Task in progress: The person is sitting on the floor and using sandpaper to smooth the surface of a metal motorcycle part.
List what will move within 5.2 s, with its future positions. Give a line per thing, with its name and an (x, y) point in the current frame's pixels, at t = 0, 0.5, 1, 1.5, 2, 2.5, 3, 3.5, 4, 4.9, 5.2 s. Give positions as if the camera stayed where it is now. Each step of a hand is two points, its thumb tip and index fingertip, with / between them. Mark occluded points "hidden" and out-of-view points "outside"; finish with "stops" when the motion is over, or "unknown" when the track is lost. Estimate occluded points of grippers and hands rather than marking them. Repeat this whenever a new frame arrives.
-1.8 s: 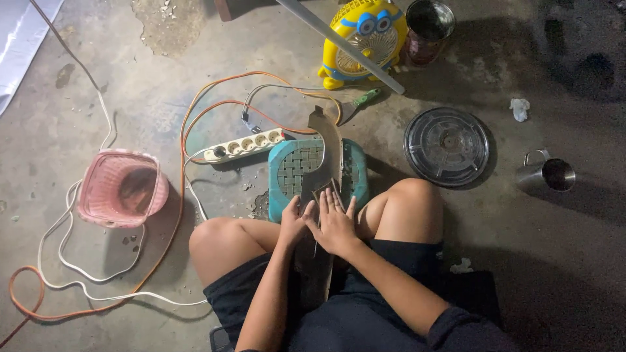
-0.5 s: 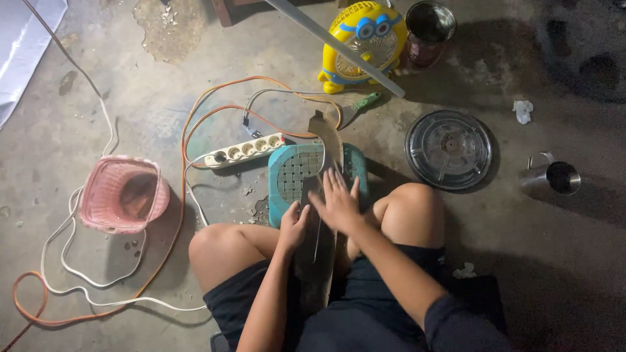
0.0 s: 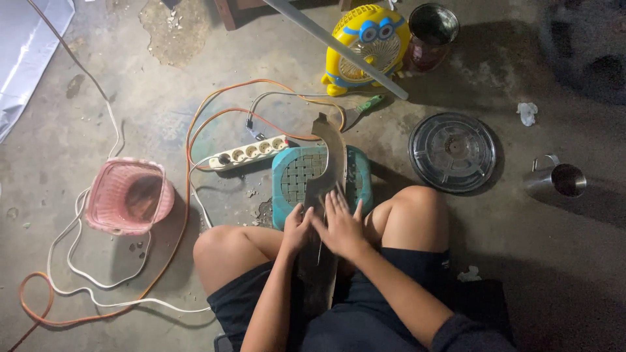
folded dark sandpaper piece: (333, 195) (334, 199) (335, 174) (335, 173) (335, 193) (335, 200) (334, 191) (332, 202) (331, 190) (333, 162) (330, 173)
right hand: (312, 214)/(329, 193) (311, 221)/(329, 200) (314, 193)/(331, 176) (313, 192)/(332, 175) (312, 222)/(332, 195) (315, 229)/(331, 200) (315, 219)/(330, 193) (313, 230)/(326, 202) (307, 215)/(326, 191) (308, 180)/(327, 163) (303, 193)/(327, 172)

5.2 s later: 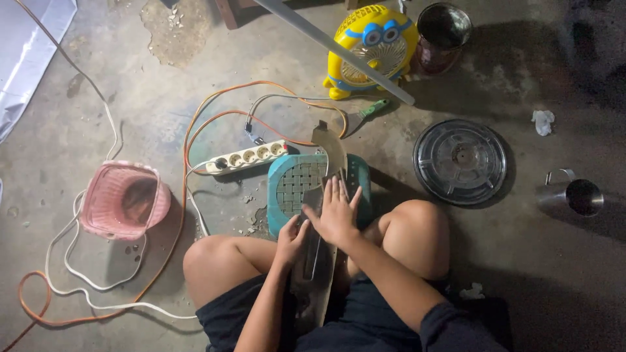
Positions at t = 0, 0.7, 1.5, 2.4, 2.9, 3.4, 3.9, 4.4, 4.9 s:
folded dark sandpaper piece: (334, 181) (336, 170) (334, 172) (334, 158) (337, 150) (337, 171) (333, 183) stops
left hand: (309, 223)/(309, 218) (312, 226)/(306, 217) (307, 224)/(306, 216) (308, 222)/(307, 214) (310, 221)/(310, 214) (311, 223)/(309, 216) (312, 224)/(307, 215) (316, 219)/(304, 205) (336, 210)/(330, 183)
right hand: (305, 202)/(331, 179) (308, 189)/(328, 169) (310, 189)/(329, 170) (313, 170)/(328, 158) (314, 166)/(331, 151) (312, 185)/(330, 168) (309, 205)/(328, 184) (333, 201)/(328, 181) (338, 203)/(330, 187)

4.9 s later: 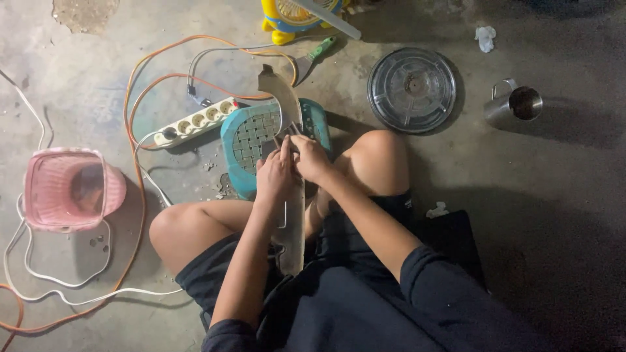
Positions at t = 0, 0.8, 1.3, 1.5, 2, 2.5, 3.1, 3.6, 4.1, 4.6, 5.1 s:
folded dark sandpaper piece: (291, 136) (296, 139) (294, 141) (291, 138) (288, 144) (287, 113) (289, 112) (287, 104) (289, 118) (291, 135) (291, 135)
left hand: (296, 163)/(285, 137) (294, 165)/(291, 154) (298, 173)/(296, 155) (298, 171)/(295, 152) (268, 175)/(260, 175) (269, 174)/(265, 187) stops
right hand: (297, 156)/(286, 141) (443, 90)/(410, 67) (384, 64)/(345, 75) (296, 142)/(284, 140) (268, 173)/(285, 150) (261, 139)/(285, 114) (264, 141)/(286, 117) (265, 129)/(286, 106) (263, 144)/(288, 124) (261, 161)/(286, 138) (267, 162)/(288, 139)

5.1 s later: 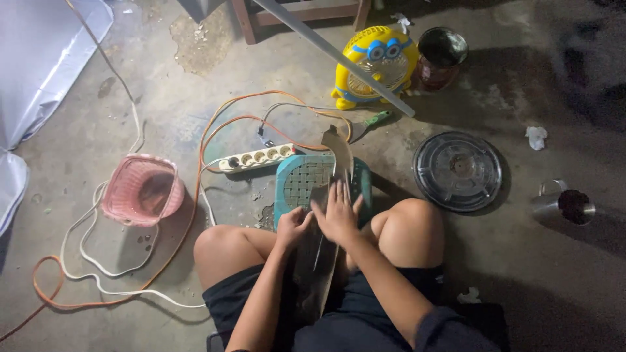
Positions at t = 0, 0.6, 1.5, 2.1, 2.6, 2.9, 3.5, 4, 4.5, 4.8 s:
folded dark sandpaper piece: (339, 184) (347, 205) (350, 208) (355, 167) (354, 167) (353, 185) (355, 148) (349, 137) (351, 195) (355, 152)
right hand: (314, 203)/(335, 187) (337, 229)/(340, 213) (341, 227)/(342, 211) (347, 189)/(348, 174) (348, 184)/(347, 170) (346, 203)/(347, 188) (352, 168)/(348, 155) (348, 162)/(343, 147) (342, 213)/(344, 200) (349, 174)/(348, 162)

